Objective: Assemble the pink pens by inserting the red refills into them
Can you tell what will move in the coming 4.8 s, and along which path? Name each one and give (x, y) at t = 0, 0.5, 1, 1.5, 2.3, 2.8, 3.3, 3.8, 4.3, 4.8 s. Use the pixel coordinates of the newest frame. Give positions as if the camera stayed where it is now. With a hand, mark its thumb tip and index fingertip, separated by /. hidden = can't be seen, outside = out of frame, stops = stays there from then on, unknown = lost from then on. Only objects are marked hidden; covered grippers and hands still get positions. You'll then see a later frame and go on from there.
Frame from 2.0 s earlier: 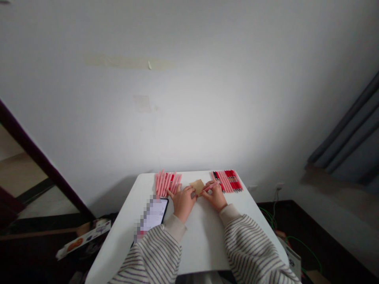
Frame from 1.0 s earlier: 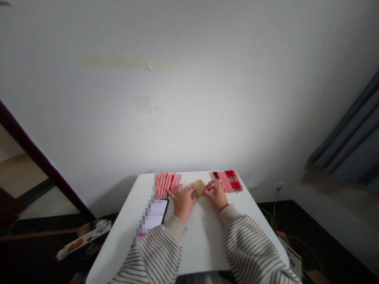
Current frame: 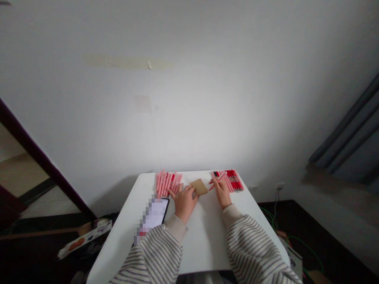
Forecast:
pink pen: (218, 180) (219, 181) (220, 187) (220, 186) (216, 183) (212, 182) (211, 180) (212, 178) (212, 177) (226, 174)
left hand: (197, 195)/(197, 189) (191, 193)/(194, 189) (190, 191)/(192, 189) (189, 191)/(192, 188) (204, 196)/(202, 193) (203, 193)/(203, 193) (201, 194)/(201, 193) (206, 194)/(205, 192) (210, 191)/(210, 191) (221, 188)/(221, 186)
right hand: (214, 179)/(210, 184) (216, 178)/(214, 174) (234, 177)/(223, 186) (234, 176)/(224, 186) (221, 177)/(219, 176) (215, 179)/(212, 176) (210, 182)/(209, 176) (209, 182)/(210, 179) (210, 185)/(211, 178) (226, 180)/(227, 178)

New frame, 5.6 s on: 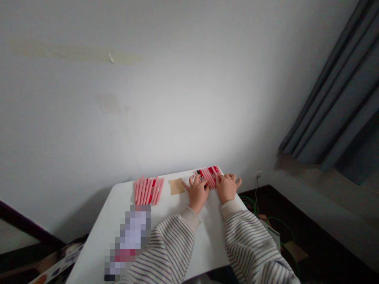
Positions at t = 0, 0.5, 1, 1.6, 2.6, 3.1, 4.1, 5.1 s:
pink pen: hidden hidden hidden hidden (157, 187) (157, 187) (163, 189) (180, 191)
left hand: (208, 186)/(208, 183) (207, 186)/(208, 183) (207, 186)/(207, 183) (204, 187)/(205, 182) (172, 197)/(172, 191) (167, 196)/(165, 192) (162, 194)/(158, 193) (176, 193)/(176, 192)
right hand: (218, 177)/(216, 177) (218, 177)/(218, 178) (218, 178)/(218, 179) (217, 178)/(217, 178) (182, 191)/(177, 188) (182, 193)/(177, 192) (185, 193)/(179, 190) (186, 189)/(183, 188)

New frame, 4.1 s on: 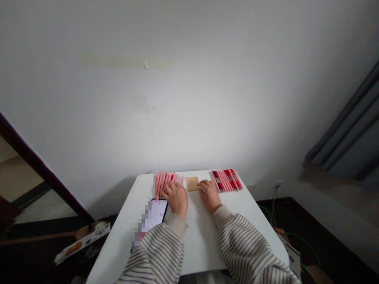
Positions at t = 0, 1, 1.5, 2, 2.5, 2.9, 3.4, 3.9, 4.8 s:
pink pen: (182, 182) (197, 186) (202, 184) stops
left hand: (181, 187)/(177, 186) (193, 188)/(193, 186) (191, 187)/(191, 186) (188, 187)/(191, 187) (186, 189)/(190, 188) (191, 188)/(191, 184) (190, 188)/(191, 188) (191, 187)/(190, 187) (193, 189)/(192, 187)
right hand: (201, 189)/(196, 185) (203, 186)/(199, 184) (210, 181)/(207, 181) stops

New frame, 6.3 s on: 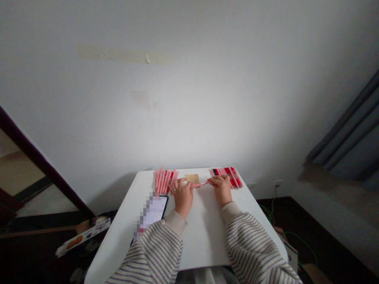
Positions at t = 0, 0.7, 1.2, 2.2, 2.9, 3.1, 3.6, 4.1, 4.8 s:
pink pen: (203, 184) (203, 184) (204, 183) (210, 179) (211, 179) (210, 179) (209, 180) stops
thin whitish pen refill: hidden hidden hidden (198, 181) (197, 179) (195, 180) (192, 181) (190, 180) (193, 181)

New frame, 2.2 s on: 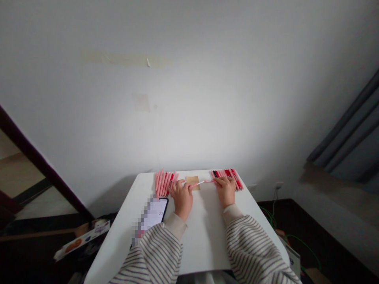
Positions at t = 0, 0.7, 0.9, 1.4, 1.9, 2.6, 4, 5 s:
pink pen: (210, 181) (211, 181) (210, 181) (209, 182) (208, 182) (207, 183) (205, 189) (204, 190)
thin whitish pen refill: (198, 183) (197, 181) (195, 182) (192, 183) (191, 182) (194, 183) (193, 180) (193, 180)
left hand: (191, 186)/(191, 187) (190, 187)/(189, 187) (190, 187)/(188, 187) (190, 190)/(188, 189) (191, 189)/(187, 189) (193, 191)/(189, 188) (197, 191)/(197, 191) (197, 192)/(198, 191)
right hand: (216, 180)/(213, 179) (217, 180)/(214, 179) (216, 180)/(212, 180) (214, 181)/(211, 181) (213, 181)/(210, 181) (212, 182)/(209, 182) (209, 188)/(205, 187) (209, 187)/(205, 186)

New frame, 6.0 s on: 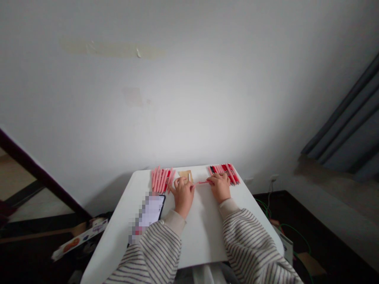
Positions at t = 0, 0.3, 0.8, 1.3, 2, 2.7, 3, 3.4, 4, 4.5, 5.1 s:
right hand: (210, 181)/(206, 180) (210, 181)/(206, 180) (209, 182)/(205, 181) (208, 181)/(204, 180) (210, 179)/(206, 178) (210, 180)/(207, 179) (210, 181)/(207, 179) (211, 180)/(207, 178) (206, 184)/(202, 185) (205, 184)/(202, 182) (204, 183)/(199, 178)

